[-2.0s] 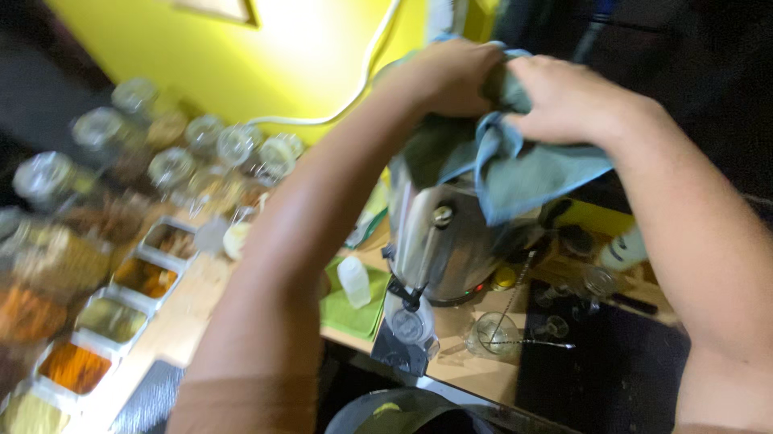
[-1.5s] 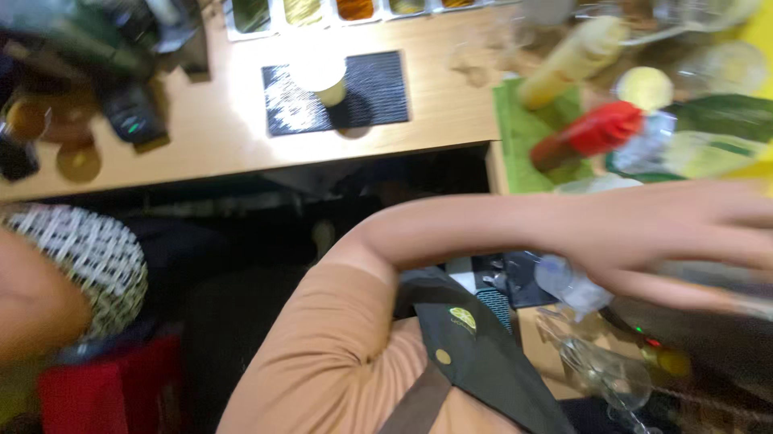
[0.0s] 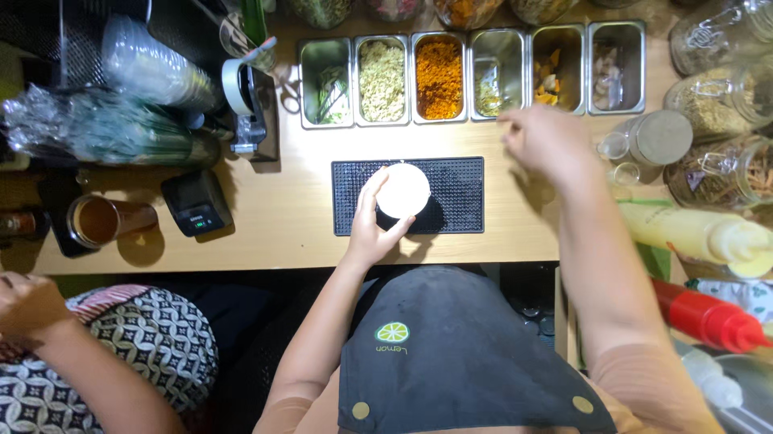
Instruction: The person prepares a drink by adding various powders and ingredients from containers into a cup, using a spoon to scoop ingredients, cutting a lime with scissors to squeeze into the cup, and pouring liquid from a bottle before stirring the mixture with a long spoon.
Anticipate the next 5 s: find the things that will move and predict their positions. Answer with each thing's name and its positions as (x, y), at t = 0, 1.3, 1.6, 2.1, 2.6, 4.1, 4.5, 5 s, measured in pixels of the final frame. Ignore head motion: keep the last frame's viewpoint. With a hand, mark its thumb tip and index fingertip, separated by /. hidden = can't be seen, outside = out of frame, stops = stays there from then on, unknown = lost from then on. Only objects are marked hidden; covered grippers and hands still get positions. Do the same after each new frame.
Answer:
white paper cup with filter bag: (402, 190) (369, 164) (371, 160) (375, 149) (377, 127) (373, 116) (376, 121) (374, 124)
metal scooping spoon: (493, 108) (426, 102) (421, 98) (435, 92) (446, 94) (415, 104) (440, 83) (407, 137)
left hand: (412, 218)/(385, 174) (388, 205)/(364, 160) (389, 204)/(363, 159) (394, 189)/(364, 146) (397, 161)/(367, 118) (393, 172)/(364, 132) (395, 166)/(363, 126) (395, 160)/(360, 119)
right hand: (503, 143)/(499, 125) (427, 106)/(428, 105) (422, 102)/(421, 102) (441, 82)/(434, 89) (472, 81)/(457, 85) (415, 105)/(412, 107) (445, 73)/(436, 78) (429, 140)/(416, 134)

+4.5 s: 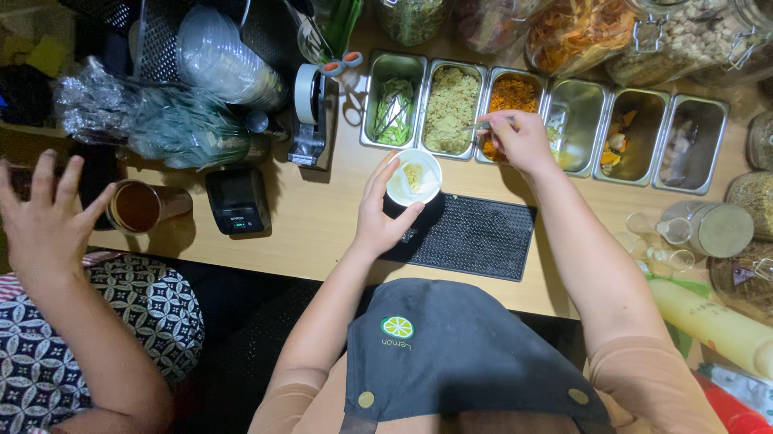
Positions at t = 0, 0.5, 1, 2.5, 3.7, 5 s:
white paper cup with filter bag: (413, 177) (414, 172) (413, 179) (419, 198) stops
metal scooping spoon: (481, 125) (436, 182) (481, 130) (481, 166) (522, 122) (542, 124)
left hand: (418, 204)/(396, 159) (419, 198)/(395, 152) (417, 207)/(397, 161) (402, 196)/(400, 190) stops
right hand: (489, 118)/(478, 119) (459, 191)/(448, 182) (493, 141)/(487, 136) (504, 148)/(491, 153) (529, 122)/(524, 121) (566, 114)/(553, 118)

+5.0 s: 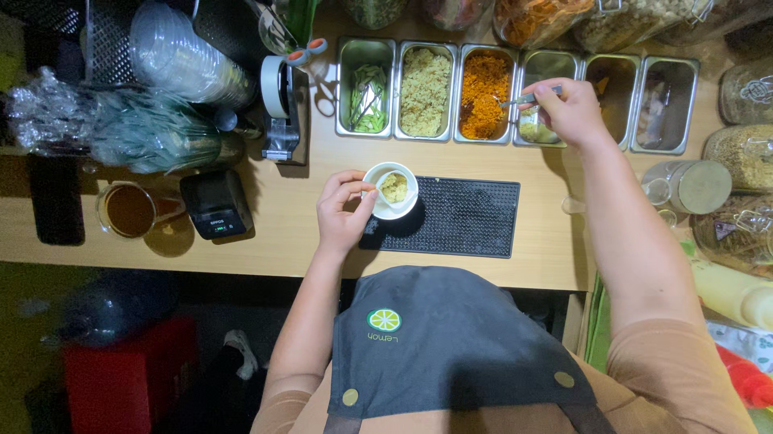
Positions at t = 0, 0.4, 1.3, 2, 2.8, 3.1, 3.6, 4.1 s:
white paper cup with filter bag: (390, 190) (391, 190) (401, 190) (355, 181) (358, 174) stops
metal scooping spoon: (512, 101) (453, 164) (500, 120) hidden hidden hidden hidden hidden
small metal tongs: (366, 105) (366, 105) (366, 105) (370, 108) (375, 90) (372, 94) (386, 82) (374, 145)
left hand: (374, 192)/(371, 184) (375, 188)/(373, 183) (411, 223)/(376, 167) (374, 188)/(332, 167) (380, 178)/(339, 157) stops
right hand: (534, 89)/(523, 93) (483, 156)/(469, 157) (506, 135)/(504, 123) (380, 105)/(379, 94) (376, 98)/(385, 88) (376, 100)/(384, 92) (393, 71)/(396, 67) (392, 138)/(388, 129)

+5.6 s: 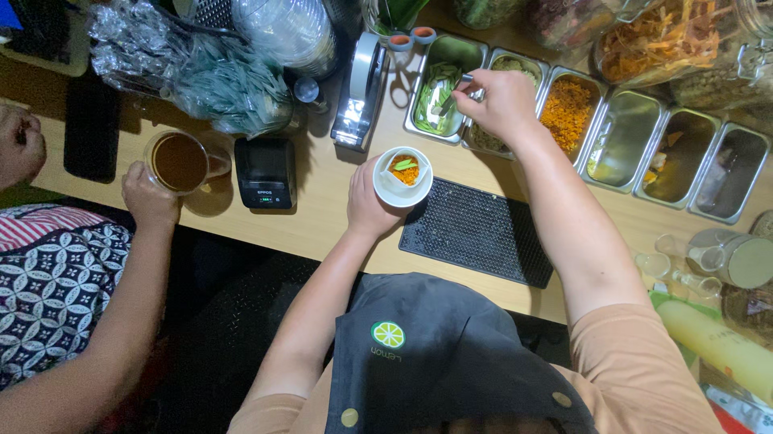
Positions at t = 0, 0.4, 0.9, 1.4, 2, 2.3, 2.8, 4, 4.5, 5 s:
white paper cup with filter bag: (402, 177) (396, 181) (402, 192) (446, 264) (439, 268) stops
small metal tongs: (457, 95) (447, 148) (452, 117) (444, 129) stops
green pandan leaf: hidden hidden hidden hidden hidden outside outside (366, 220) (366, 227) (381, 232)
grey and orange scissors: (408, 34) (408, 34) (408, 34) (408, 34) (408, 34) (408, 34) (408, 34) (403, 41) (458, 200) (441, 297)
left hand: (416, 193)/(387, 155) (416, 193)/(388, 155) (413, 197)/(385, 155) (438, 247)/(433, 205) (407, 256)/(385, 202) (400, 253)/(376, 206) (396, 251)/(372, 209) (348, 228)/(376, 223) (354, 244)/(364, 237) (365, 244)/(369, 228)
right hand: (456, 95)/(465, 92) (463, 148)/(461, 136) (452, 127)/(452, 99) (450, 35)/outside (439, 38)/outside (443, 10)/outside outside (408, 58)/(397, 34) (490, 243)/(479, 235) (437, 317)/(434, 272)

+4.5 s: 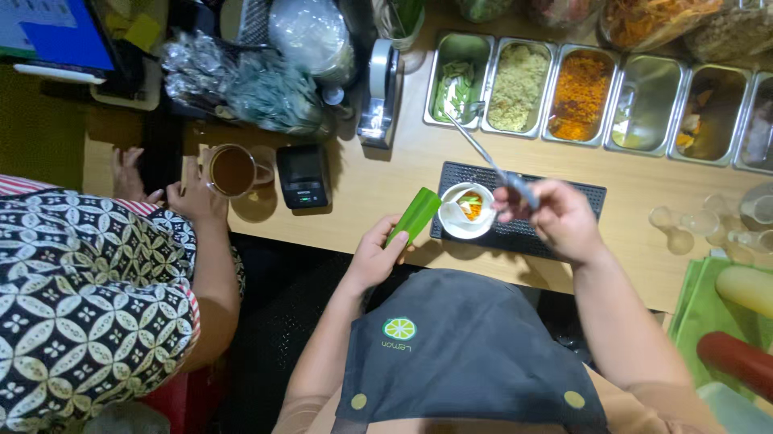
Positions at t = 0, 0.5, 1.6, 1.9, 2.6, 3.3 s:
green pandan leaf: (413, 218) (428, 218) (432, 235) (437, 226) (436, 225) (407, 11)
grey and orange scissors: (498, 169) (497, 271) (481, 250) (485, 259) (484, 253) (536, 231)
left hand: (405, 235)/(413, 228) (416, 232)/(417, 217) (429, 241)/(433, 222) (431, 236)/(432, 216) (438, 231)/(437, 211) (394, 47)/(406, 41)
right hand: (537, 204)/(525, 201) (498, 292)/(486, 251) (484, 274)/(469, 254) (484, 279)/(467, 255) (482, 277)/(470, 257) (536, 257)/(537, 248)

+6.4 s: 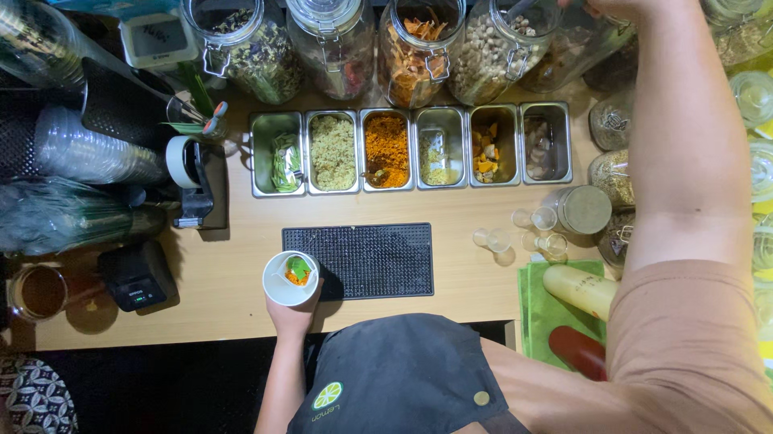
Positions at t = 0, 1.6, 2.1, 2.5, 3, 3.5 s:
white paper cup with filter bag: (291, 278) (323, 233) (335, 248) (326, 248) (325, 248) (342, 243)
small long-handled metal spoon: (519, 10) (331, 224) hidden hidden hidden hidden
left hand: (324, 282)/(291, 262) (345, 259)/(307, 223) (358, 262)/(337, 232) (354, 265)/(338, 236) (355, 267)/(338, 236) (372, 263)/(356, 231)

